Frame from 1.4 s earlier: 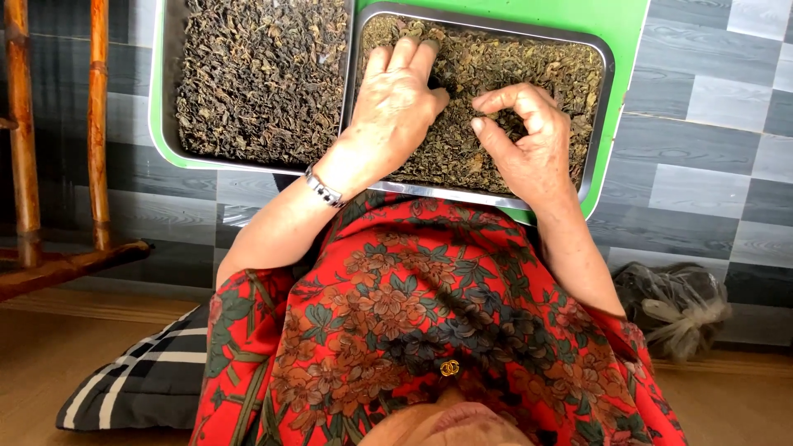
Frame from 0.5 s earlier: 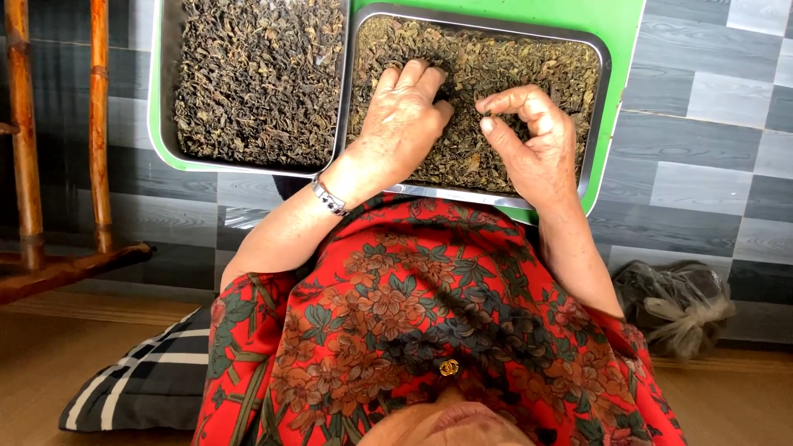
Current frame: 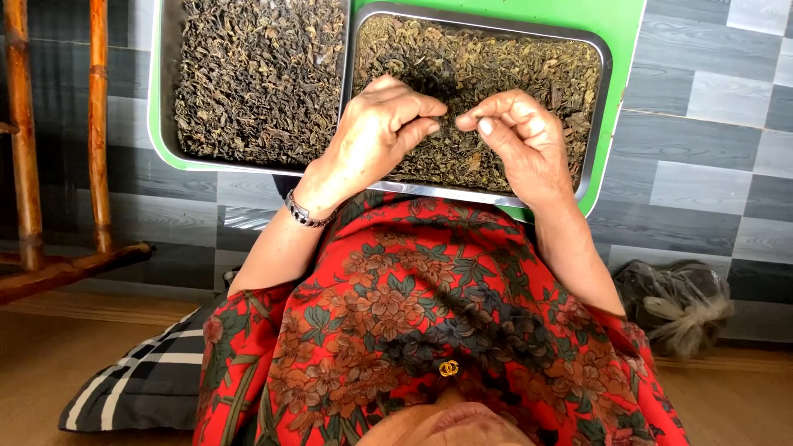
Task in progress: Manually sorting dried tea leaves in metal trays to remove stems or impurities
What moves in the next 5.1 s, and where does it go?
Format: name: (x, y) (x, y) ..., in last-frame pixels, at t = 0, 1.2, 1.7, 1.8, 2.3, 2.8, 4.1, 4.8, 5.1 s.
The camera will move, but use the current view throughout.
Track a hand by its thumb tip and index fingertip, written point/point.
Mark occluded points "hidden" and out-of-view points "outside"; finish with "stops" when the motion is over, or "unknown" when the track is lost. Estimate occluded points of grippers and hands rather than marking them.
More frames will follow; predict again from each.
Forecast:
left hand: (441, 124)/(443, 109) (234, 82)/(223, 65) (278, 88)/(272, 72) (284, 89)/(280, 73) (301, 95)/(299, 79) (308, 98)/(305, 81) (442, 135)/(432, 136) (316, 95)/(313, 81) (266, 100)/(260, 80)
right hand: (478, 120)/(473, 114) (437, 101)/(443, 109) (457, 125)/(463, 121) (457, 124)/(465, 122) (449, 106)/(442, 100) (471, 103)/(456, 67) (479, 120)/(478, 118) (448, 104)/(447, 93) (433, 136)/(436, 107)

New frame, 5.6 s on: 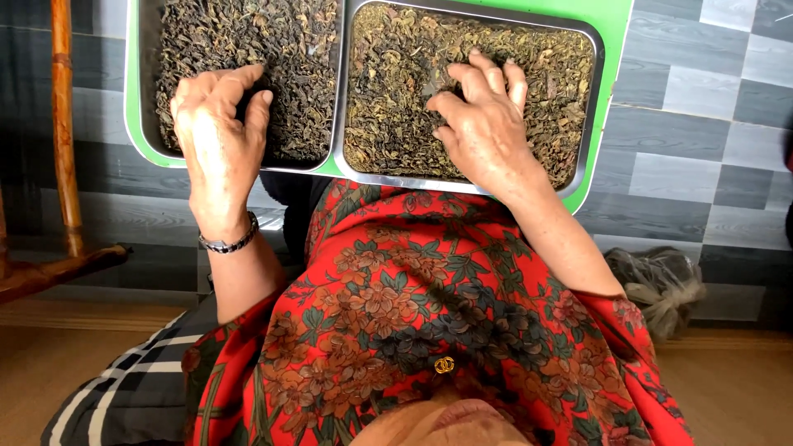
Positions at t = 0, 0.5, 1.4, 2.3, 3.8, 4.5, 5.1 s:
left hand: (264, 94)/(258, 67) (350, 89)/(345, 74) (436, 85)/(429, 88) (349, 73)/(356, 73) (262, 84)/(261, 74) (432, 112)/(422, 113) (431, 95)/(427, 99)
right hand: (441, 133)/(432, 106) (474, 111)/(479, 111) (499, 111)/(496, 100) (489, 116)/(489, 108) (441, 118)/(442, 115) (498, 101)/(501, 101) (512, 93)/(516, 93)

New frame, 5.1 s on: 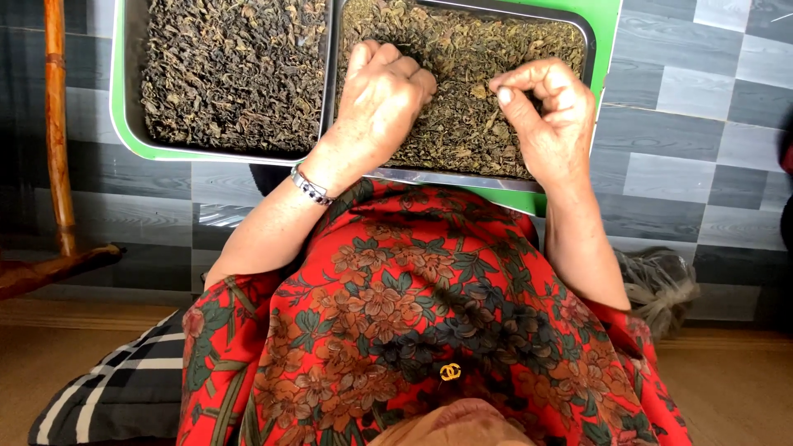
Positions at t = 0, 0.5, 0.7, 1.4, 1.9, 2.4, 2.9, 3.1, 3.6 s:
left hand: (422, 90)/(418, 94) (417, 80)/(407, 109) (367, 65)/(377, 77) (275, 75)/(272, 63) (279, 78)/(276, 66) (281, 81)/(278, 69) (289, 81)/(291, 87) (300, 74)/(300, 79) (405, 91)/(405, 73)
right hand: (501, 85)/(505, 85) (305, 26)/(291, 19) (414, 51)/(420, 68) (424, 105)/(424, 95) (438, 96)/(432, 94) (412, 84)/(403, 82) (398, 56)/(404, 62) (432, 109)/(436, 89) (469, 97)/(467, 91)

